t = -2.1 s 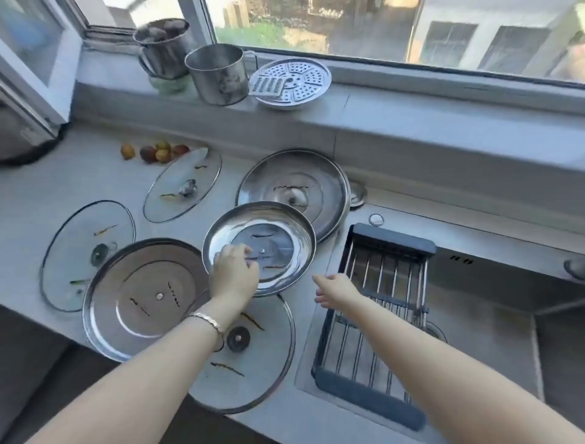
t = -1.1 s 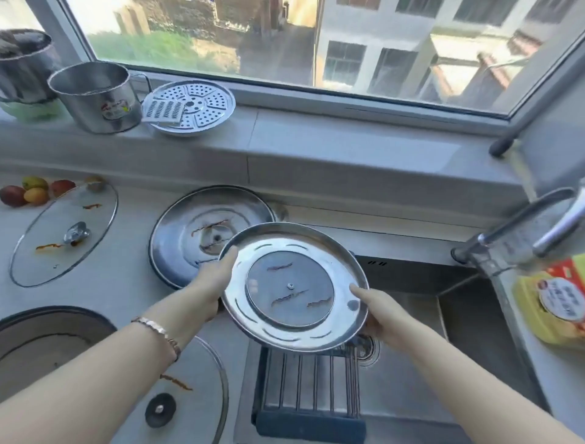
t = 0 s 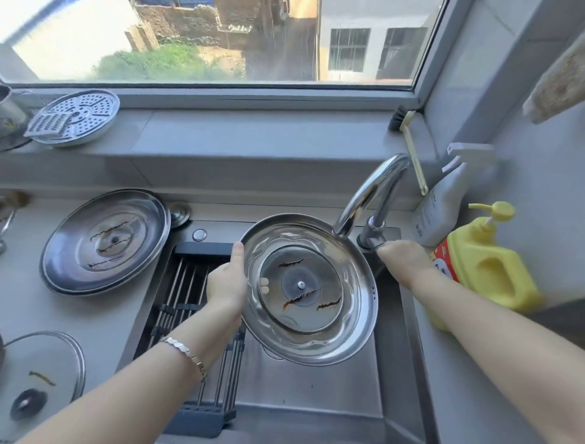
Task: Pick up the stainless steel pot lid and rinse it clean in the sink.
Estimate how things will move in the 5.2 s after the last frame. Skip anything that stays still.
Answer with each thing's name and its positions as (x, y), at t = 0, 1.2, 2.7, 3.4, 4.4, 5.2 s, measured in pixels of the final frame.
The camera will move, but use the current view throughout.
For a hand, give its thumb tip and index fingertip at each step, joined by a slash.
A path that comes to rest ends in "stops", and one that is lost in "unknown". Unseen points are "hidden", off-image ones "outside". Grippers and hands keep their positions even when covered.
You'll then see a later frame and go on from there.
steel pot lid with glass center and dark knob: (305, 287) (317, 297) (286, 290) (275, 270) (294, 317) (342, 335)
left hand: (240, 236)/(256, 272) (250, 249)/(261, 278) (214, 258)/(217, 301) (216, 254)/(223, 275) (227, 318)/(235, 325) (249, 290)/(267, 323)
right hand: (395, 253)/(384, 251) (284, 340)/(293, 287) (277, 337)/(298, 289) (318, 332)/(315, 295) (281, 290)/(311, 257) (266, 311)/(279, 266)

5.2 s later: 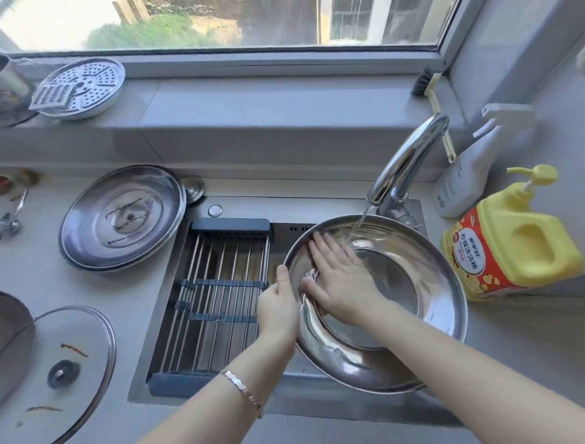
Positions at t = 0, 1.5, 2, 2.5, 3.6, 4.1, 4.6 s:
steel pot lid with glass center and dark knob: (375, 302) (306, 262) (351, 290) (334, 321) (339, 287) (334, 275) (332, 259)
left hand: (279, 260)/(298, 293) (233, 241)/(242, 280) (264, 264)/(287, 288) (286, 303)/(294, 311) (312, 234)/(330, 278) (310, 231)/(320, 275) (276, 224)/(302, 238)
right hand: (297, 281)/(305, 238) (333, 299)/(349, 257) (278, 312)/(268, 276) (357, 337)/(359, 331) (321, 227)/(317, 213) (334, 211)/(337, 206) (304, 276)/(312, 245)

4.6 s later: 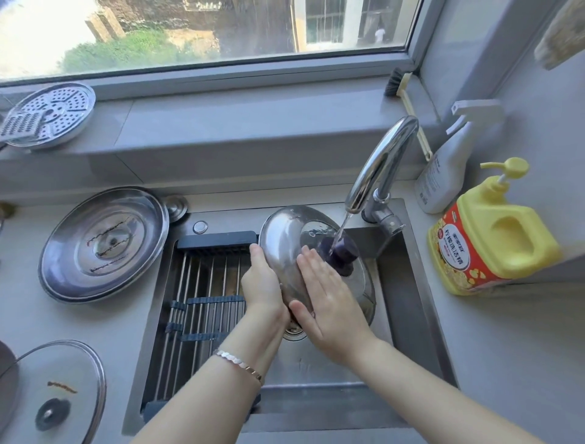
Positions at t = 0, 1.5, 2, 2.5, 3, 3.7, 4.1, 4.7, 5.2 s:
steel pot lid with glass center and dark knob: (317, 270) (304, 263) (300, 269) (329, 311) (317, 292) (311, 292) (307, 278) (302, 280) (328, 282)
left hand: (258, 239)/(285, 251) (240, 284)/(267, 277) (230, 271)/(256, 268) (249, 268)/(287, 281) (248, 250)/(284, 278) (249, 247)/(278, 273) (242, 241)/(267, 253) (235, 245)/(257, 254) (349, 238)/(330, 266)
right hand: (289, 291)/(296, 257) (337, 263)/(324, 255) (335, 262)/(334, 241) (361, 230)/(347, 238) (344, 209)/(323, 218) (322, 251)/(316, 225) (324, 235)/(325, 253) (328, 231)/(323, 253) (364, 270)/(358, 293)

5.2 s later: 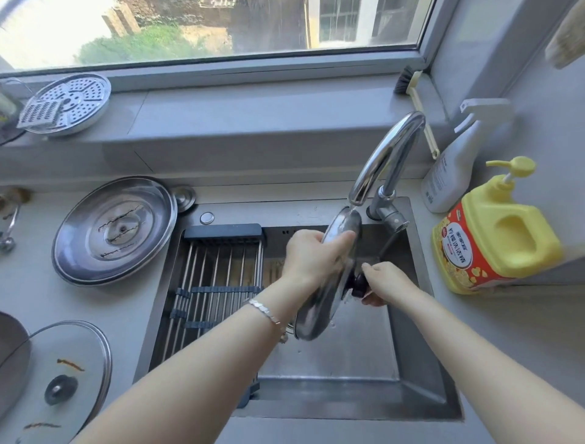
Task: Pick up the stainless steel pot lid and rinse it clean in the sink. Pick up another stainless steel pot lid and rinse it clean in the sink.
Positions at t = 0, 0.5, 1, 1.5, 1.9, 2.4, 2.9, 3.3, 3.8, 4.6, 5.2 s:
steel pot lid with glass center and dark knob: (329, 274) (305, 279) (282, 288) (297, 322) (278, 318) (280, 287) (239, 283) (222, 289) (225, 294) (215, 295) (215, 295)
large all-steel pot lid: (115, 230) (115, 230) (115, 230) (115, 230) (115, 230) (115, 230) (115, 230) (115, 230) (115, 230) (152, 238) (296, 277)
left hand: (352, 230)/(331, 257) (302, 222)/(281, 249) (305, 263)/(277, 280) (320, 302)/(292, 325) (243, 281)/(254, 298) (164, 296)/(173, 300) (129, 301)/(134, 302) (123, 298)/(127, 298) (125, 286)/(133, 288) (87, 268)/(106, 263) (207, 256)/(232, 272)
right hand: (365, 264)/(359, 287) (394, 256)/(390, 251) (394, 228)/(394, 210) (348, 327)/(345, 294) (299, 309)/(312, 300) (294, 278)/(303, 282) (218, 282)/(229, 259) (204, 279)/(215, 267) (210, 294)/(223, 268) (241, 241)/(251, 248) (376, 251)/(381, 228)

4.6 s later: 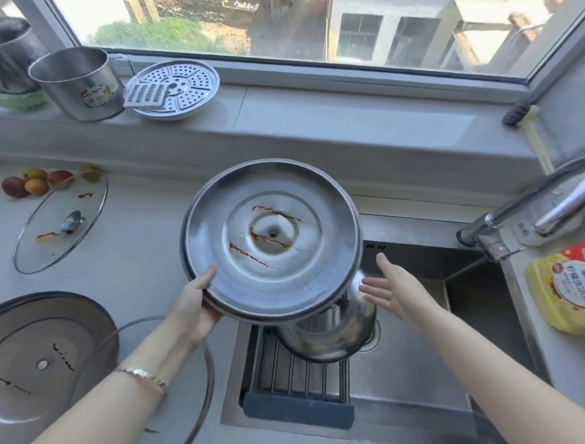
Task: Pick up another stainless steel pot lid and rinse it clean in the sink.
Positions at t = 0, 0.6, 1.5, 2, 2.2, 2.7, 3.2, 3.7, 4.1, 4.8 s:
large all-steel pot lid: (272, 240) (427, 299) (450, 289) (462, 294) (477, 302) (495, 305) (475, 324) (426, 306) (447, 319) (471, 309)
chrome faucet handle: (496, 249) (496, 249) (504, 250) (521, 251) stops
left hand: (215, 265)/(235, 261) (353, 268)/(367, 286) (384, 246)/(394, 273) (397, 249)/(405, 279) (405, 254)/(414, 287) (411, 260)/(426, 294) (392, 277)/(401, 304) (402, 247)/(397, 299) (381, 275)/(395, 320) (398, 269)/(413, 304)
right hand: (374, 255)/(368, 262) (512, 282)/(511, 258) (517, 261)/(508, 260) (468, 269)/(471, 246) (448, 325)/(426, 276) (466, 304)/(446, 255) (440, 300)/(424, 254) (473, 339)/(461, 323) (422, 300)/(430, 270) (441, 333)/(418, 290)

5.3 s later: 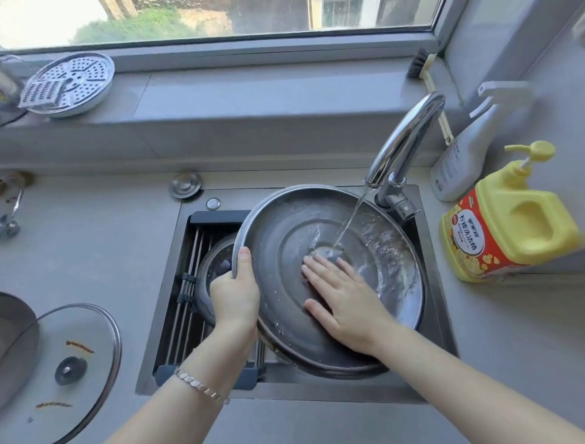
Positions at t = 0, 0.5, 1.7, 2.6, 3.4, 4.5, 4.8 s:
large all-steel pot lid: (329, 278) (316, 263) (383, 284) (315, 273) (318, 275) (314, 282) (315, 280)
left hand: (241, 245)/(260, 273) (231, 236)/(237, 282) (270, 261)/(288, 280) (232, 250)/(242, 287) (257, 257)/(253, 292) (293, 252)/(271, 276) (281, 253)/(261, 279)
right hand: (305, 294)/(305, 274) (325, 245)/(345, 213) (292, 285)/(278, 246) (369, 225)/(369, 223) (385, 192)/(393, 227) (315, 201)/(335, 234) (353, 186)/(365, 222)

